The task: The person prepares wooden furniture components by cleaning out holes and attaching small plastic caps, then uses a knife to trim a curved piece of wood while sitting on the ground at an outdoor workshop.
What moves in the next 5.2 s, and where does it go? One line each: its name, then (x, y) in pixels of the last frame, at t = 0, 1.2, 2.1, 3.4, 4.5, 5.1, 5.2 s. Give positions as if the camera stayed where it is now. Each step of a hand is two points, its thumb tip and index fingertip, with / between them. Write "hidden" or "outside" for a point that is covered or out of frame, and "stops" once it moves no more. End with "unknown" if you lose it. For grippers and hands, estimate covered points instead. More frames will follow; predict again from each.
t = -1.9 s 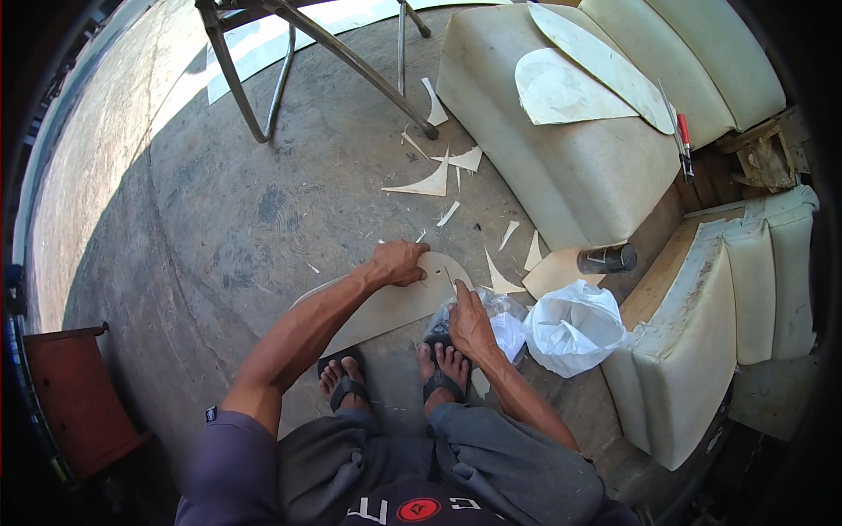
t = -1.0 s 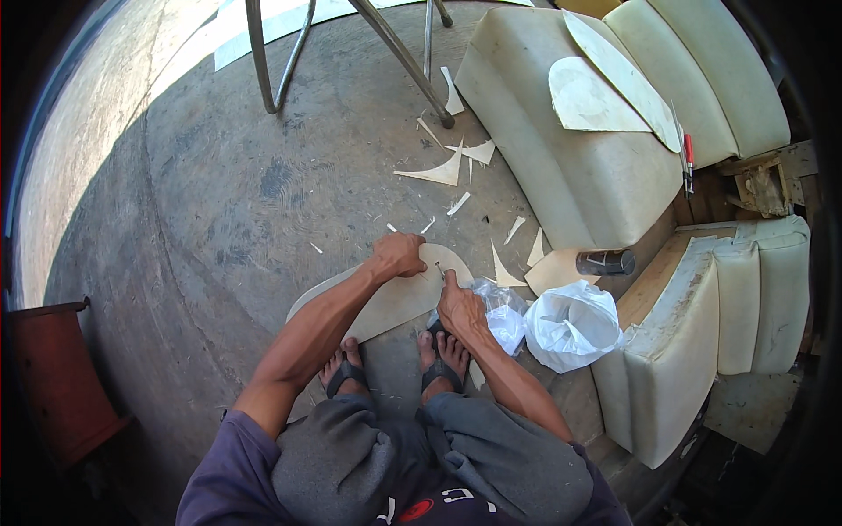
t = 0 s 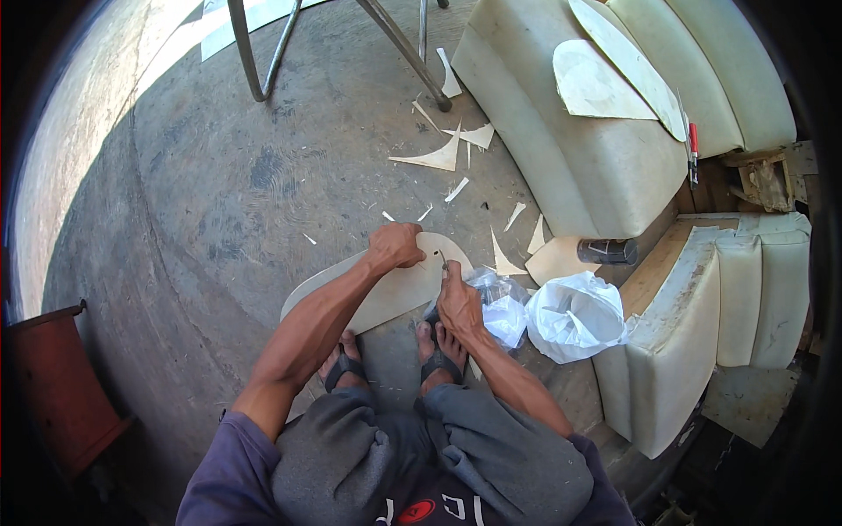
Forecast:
curved plywood panel: (379, 287) (376, 297) (377, 297) (380, 301) (379, 299) (386, 291) (398, 281)
utility knife: (445, 268) (452, 272) (450, 281) (456, 290) (455, 292) (480, 293) (484, 289)
left hand: (422, 261)/(416, 243) (423, 266)/(424, 253) (426, 270)/(428, 254) (435, 278)/(437, 263) (435, 280)/(435, 263) (433, 258)/(431, 239) (433, 248)/(429, 229)
right hand: (443, 279)/(448, 273) (455, 281)/(456, 269) (452, 291)/(454, 283) (458, 305)/(462, 287) (458, 306)/(460, 291) (471, 297)/(474, 295) (477, 292)/(479, 291)

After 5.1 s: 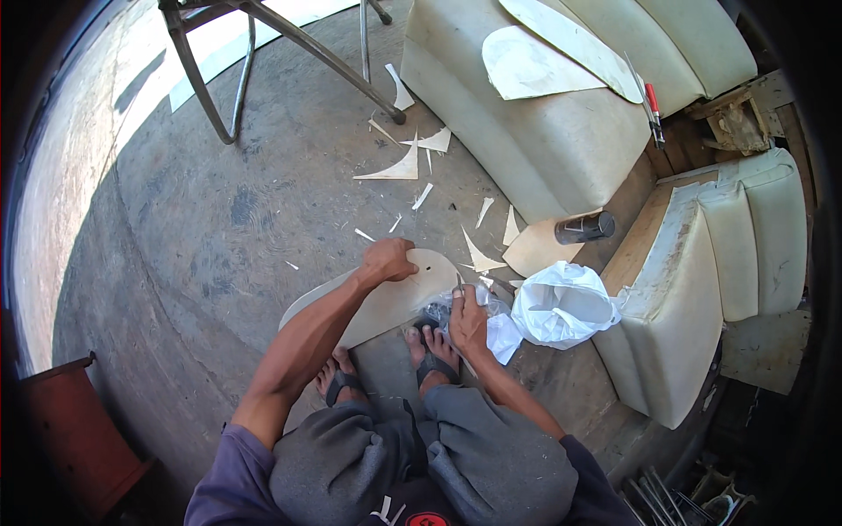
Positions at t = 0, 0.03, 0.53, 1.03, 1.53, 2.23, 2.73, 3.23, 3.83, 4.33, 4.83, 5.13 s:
curved plywood panel: (374, 300) (383, 288) (380, 272) (387, 277) (385, 276) (387, 279) (386, 271) (382, 274) stops
utility knife: (460, 287) (463, 283) (416, 231) (370, 220) (368, 217) (364, 216) (457, 230) (468, 241) stops
small black plastic cap: (451, 206) (451, 206) (451, 206) (451, 206) (451, 206) (451, 206) (451, 206) (386, 215) (372, 212) (378, 215) (365, 210) (364, 212)
left hand: (413, 261)/(409, 244) (411, 252)/(405, 234) (354, 221)/(345, 213) (366, 232)/(361, 228) (365, 221)/(362, 222) (366, 223)/(360, 224) (371, 214)/(370, 215) (352, 211)/(363, 219) (358, 213)/(363, 218) (351, 215)/(359, 217) stops
right hand: (455, 292)/(458, 291) (460, 287)/(463, 286) (416, 238)/(416, 222) (376, 225)/(384, 223) (375, 226)/(384, 222) (379, 229)/(385, 226) (469, 221)/(475, 214) (389, 218)/(388, 212) (381, 223)/(383, 223) (382, 227)/(384, 204) (374, 218)/(371, 210) (369, 217)/(367, 212)

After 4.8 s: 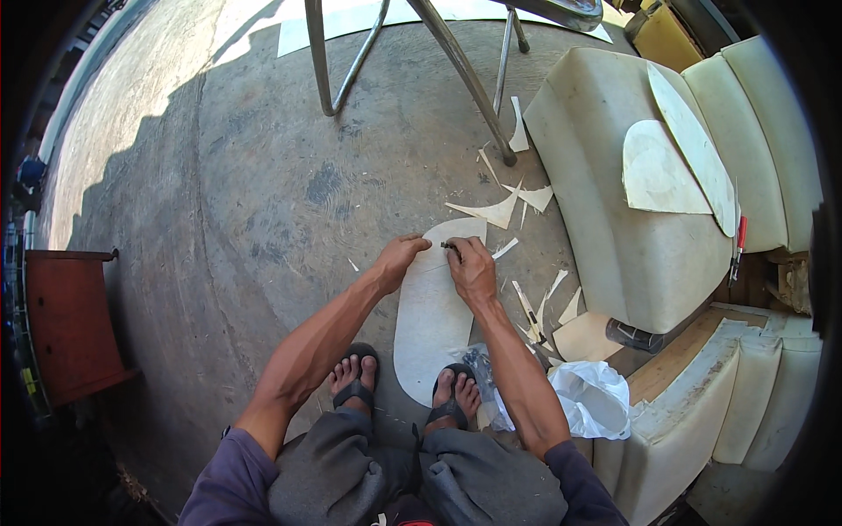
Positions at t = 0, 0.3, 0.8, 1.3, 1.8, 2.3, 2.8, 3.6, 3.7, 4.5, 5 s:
small black plastic cap: (447, 245) (445, 246) (445, 245) (444, 245) (443, 245) (443, 246) (442, 246) (443, 246) (443, 246) (440, 244) (517, 263)
right hand: (450, 252)/(450, 243) (446, 249)/(446, 243) (451, 245)/(449, 237) (452, 250)/(451, 241) (449, 253)/(448, 241) (458, 245)/(490, 219) (447, 244)/(485, 216) (456, 239)/(486, 212) (455, 238)/(486, 212) (448, 255)/(450, 235) (516, 268)/(522, 265)

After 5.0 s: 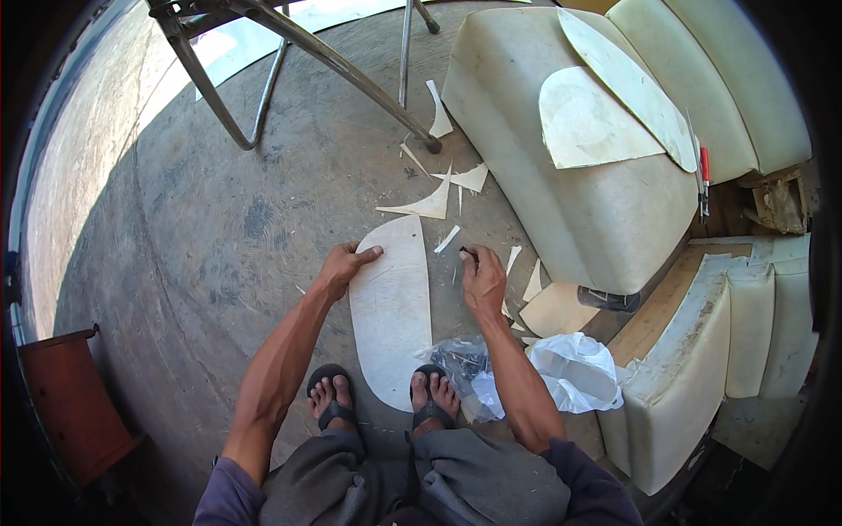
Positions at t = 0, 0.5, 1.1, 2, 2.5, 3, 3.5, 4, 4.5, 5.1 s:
small black plastic cap: (463, 250) (488, 240) (488, 240) (488, 240) (472, 240) (392, 250) stops
thin wood strip: hidden hidden (510, 262) (383, 251) (382, 246) (381, 242) hidden hidden hidden hidden
left hand: (379, 247)/(377, 252) (377, 248)/(361, 245) (378, 246)/(360, 242) (369, 259)/(366, 257) (377, 258)/(353, 246) (379, 262)/(369, 234) stops
right hand: (464, 255)/(469, 251) (530, 301)/(532, 298) (503, 283)/(506, 279) (394, 263)/(395, 258) (464, 248)/(472, 237) (396, 255)/(396, 244) (392, 252)/(389, 245) (392, 252)/(385, 243) (390, 254)/(384, 247) (394, 250)/(388, 238)

